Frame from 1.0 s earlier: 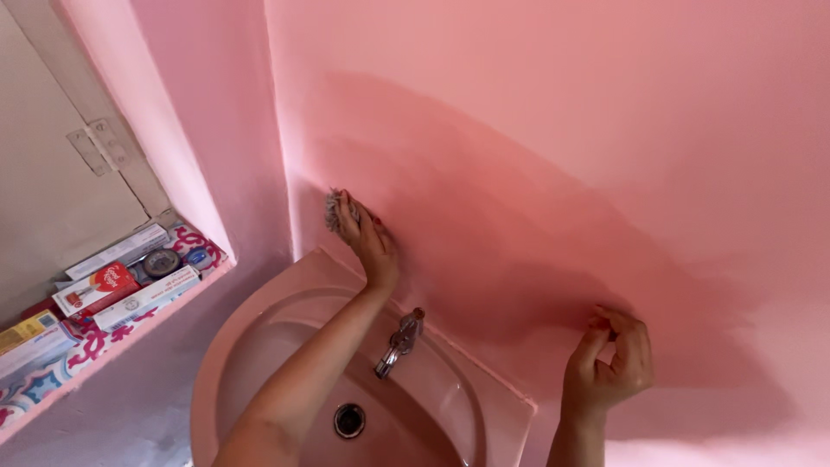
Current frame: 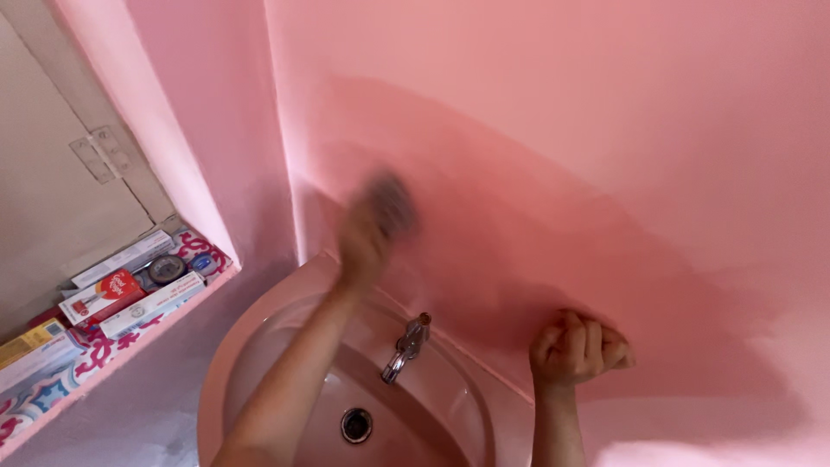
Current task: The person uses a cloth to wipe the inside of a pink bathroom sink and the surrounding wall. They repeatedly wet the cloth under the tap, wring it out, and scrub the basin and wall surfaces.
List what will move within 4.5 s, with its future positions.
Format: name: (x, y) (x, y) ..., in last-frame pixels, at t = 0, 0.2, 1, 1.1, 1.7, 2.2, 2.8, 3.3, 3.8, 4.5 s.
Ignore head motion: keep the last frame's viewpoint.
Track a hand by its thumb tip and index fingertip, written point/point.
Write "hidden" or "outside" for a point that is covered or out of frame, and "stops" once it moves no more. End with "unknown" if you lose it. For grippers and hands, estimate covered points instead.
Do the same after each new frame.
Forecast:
small grey cleaning cloth: (390, 204) (305, 122) (298, 166) (306, 203) (395, 214) (446, 93) (355, 56) (595, 232) (459, 274) (415, 322)
left hand: (382, 211)/(385, 191) (310, 159)/(306, 133) (305, 178)/(297, 161) (307, 211)/(297, 199) (399, 238)/(401, 217) (449, 138)/(457, 101) (367, 88)/(368, 46) (577, 287)/(601, 252) (429, 288)/(438, 260) (378, 333)/(391, 296)
right hand: (569, 321)/(561, 315) (552, 322)/(548, 317) (551, 319)/(550, 315) (549, 317)/(549, 312) (552, 320)/(549, 316) (538, 321)/(538, 316) (534, 323)/(534, 315) (577, 292)/(611, 277) (470, 290)/(474, 264) (418, 338)/(417, 325)

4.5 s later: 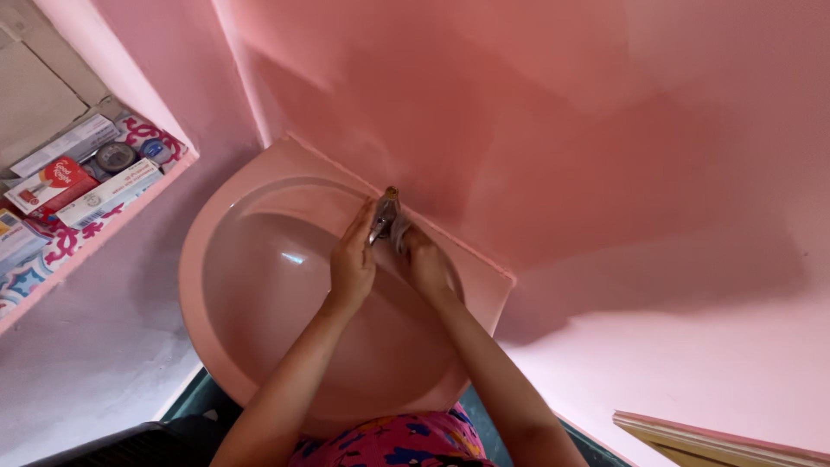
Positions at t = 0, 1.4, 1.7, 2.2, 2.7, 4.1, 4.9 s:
small grey cleaning cloth: (401, 233) (433, 295) (426, 248) (528, 296) (431, 235) (475, 413) (222, 382)
left hand: (362, 244)/(371, 204) (407, 339)/(386, 313) (409, 378)/(376, 355) (406, 390)/(385, 376) (399, 395)/(383, 384) (386, 399)/(382, 399) outside
right hand: (405, 248)/(403, 236) (431, 324)/(432, 294) (419, 279)/(422, 243) (523, 326)/(526, 291) (431, 266)/(423, 238) (475, 444)/(458, 413) (247, 409)/(223, 394)

